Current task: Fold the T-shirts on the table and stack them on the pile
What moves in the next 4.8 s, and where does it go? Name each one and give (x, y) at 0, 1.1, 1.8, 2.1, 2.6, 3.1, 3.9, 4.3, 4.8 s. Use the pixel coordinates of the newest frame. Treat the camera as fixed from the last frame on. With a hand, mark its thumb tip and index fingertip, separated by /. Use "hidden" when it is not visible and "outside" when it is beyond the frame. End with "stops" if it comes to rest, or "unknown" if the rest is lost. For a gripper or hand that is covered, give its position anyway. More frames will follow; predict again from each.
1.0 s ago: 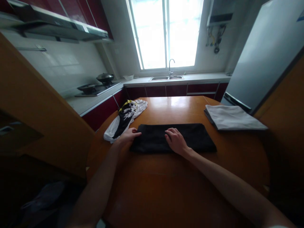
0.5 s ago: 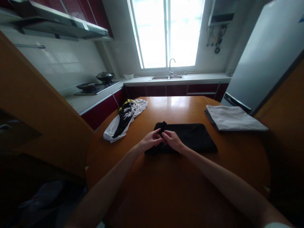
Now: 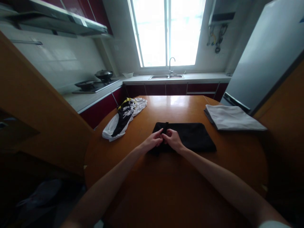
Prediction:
plain black T-shirt: (183, 137) (192, 134) (191, 135) (188, 136) stops
left hand: (164, 140)/(164, 128) (175, 150)/(180, 143) (174, 143)/(179, 137) (182, 127)/(183, 123) (185, 130)/(184, 123) (184, 148)/(188, 138) (172, 148)/(185, 142) (183, 126)/(182, 120) (188, 135)/(186, 126)
right hand: (161, 135)/(163, 135) (203, 125)/(200, 124) (206, 127)/(204, 124) (193, 125)/(194, 119) (193, 127)/(196, 120) stops

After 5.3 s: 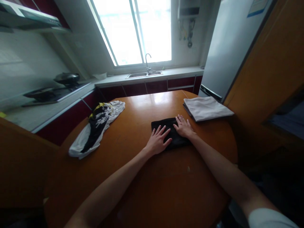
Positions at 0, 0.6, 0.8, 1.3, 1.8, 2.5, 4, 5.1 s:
plain black T-shirt: (171, 133) (172, 133) (173, 133) (172, 132) (173, 130) (207, 90) hidden (202, 105)
left hand: (171, 140)/(171, 130) (157, 125)/(159, 124) (158, 126)/(160, 125) (156, 124)/(158, 124) (153, 123)/(157, 123) (154, 123)/(157, 123) (156, 125)/(157, 124) (157, 125)/(157, 121)
right hand: (174, 124)/(176, 117) (185, 123)/(186, 125) (182, 125)/(186, 127) (181, 123)/(182, 124) unknown

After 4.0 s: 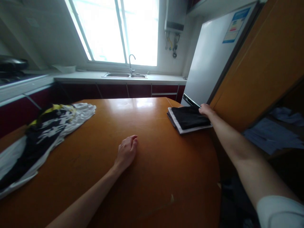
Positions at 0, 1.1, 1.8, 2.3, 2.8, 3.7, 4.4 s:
black T-shirt with yellow and white print: (47, 132) (47, 132) (47, 132) (47, 132) (47, 132) (45, 134) (43, 136)
left hand: (135, 139)/(137, 137) (136, 139)/(137, 134) (136, 145)/(138, 138) (138, 147)/(138, 140) (138, 147)/(139, 141) (54, 141)/(43, 140) (39, 140)/(32, 139)

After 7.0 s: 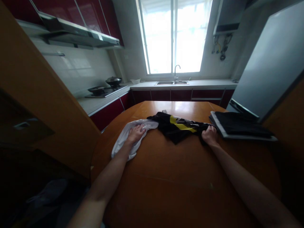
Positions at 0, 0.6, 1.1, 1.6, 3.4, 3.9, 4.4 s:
black T-shirt with yellow and white print: (179, 127) (177, 127) (177, 127) (178, 127) (180, 135) (179, 134) (174, 142)
white T-shirt: (129, 136) (122, 134) (124, 125) hidden (119, 124) (119, 128) (119, 128)
left hand: (145, 129)/(144, 124) (145, 125)/(146, 122) (140, 113)/(140, 112) unknown
right hand: (205, 130)/(207, 127) (204, 131)/(207, 127) (204, 131)/(207, 126) (204, 131)/(206, 127) (190, 107)/(190, 101) (185, 146)/(185, 137) (193, 153)/(188, 142)

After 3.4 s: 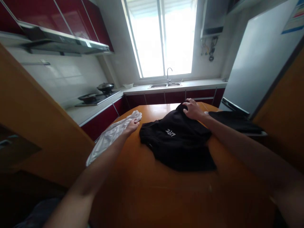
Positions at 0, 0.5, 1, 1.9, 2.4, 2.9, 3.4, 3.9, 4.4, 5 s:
black T-shirt with yellow and white print: (177, 138) (176, 137) (171, 146) (174, 154) (175, 156) (174, 156) (175, 156) (173, 166) (173, 164) (172, 159)
left hand: (142, 122)/(142, 121) (156, 133)/(158, 130) (153, 162)/(152, 149) (136, 150)/(140, 147) (138, 154)/(135, 147) (135, 148)/(132, 145) (139, 158)/(144, 152) (143, 185)/(151, 170) (147, 120)/(146, 122) (150, 112)/(148, 113)
right hand: (184, 109)/(184, 104) (182, 149)/(182, 140) (191, 156)/(185, 145) (207, 166)/(199, 155) (222, 152)/(223, 149) (223, 148)/(225, 148) (222, 153)/(221, 146) (207, 170)/(201, 159) (193, 128)/(195, 129) (190, 108)/(191, 107)

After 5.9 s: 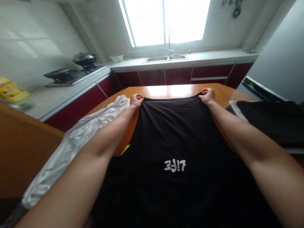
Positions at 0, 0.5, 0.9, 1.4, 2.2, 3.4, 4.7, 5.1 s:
black T-shirt with yellow and white print: (175, 160) (173, 157) (173, 158) (173, 155) (175, 188) (172, 167) (171, 165) (170, 165)
left hand: (144, 99)/(142, 96) (157, 104)/(155, 99) (165, 103)/(163, 98) (169, 110)/(169, 102) outside/(152, 214) (147, 109)/(151, 107) (154, 112)/(151, 107) (151, 109)/(148, 104)
right hand: (198, 96)/(201, 92) (188, 101)/(194, 97) (184, 101)/(187, 96) (179, 104)/(180, 98) outside/(197, 220) (196, 103)/(185, 105) (181, 121)/(182, 114) (189, 108)/(191, 103)

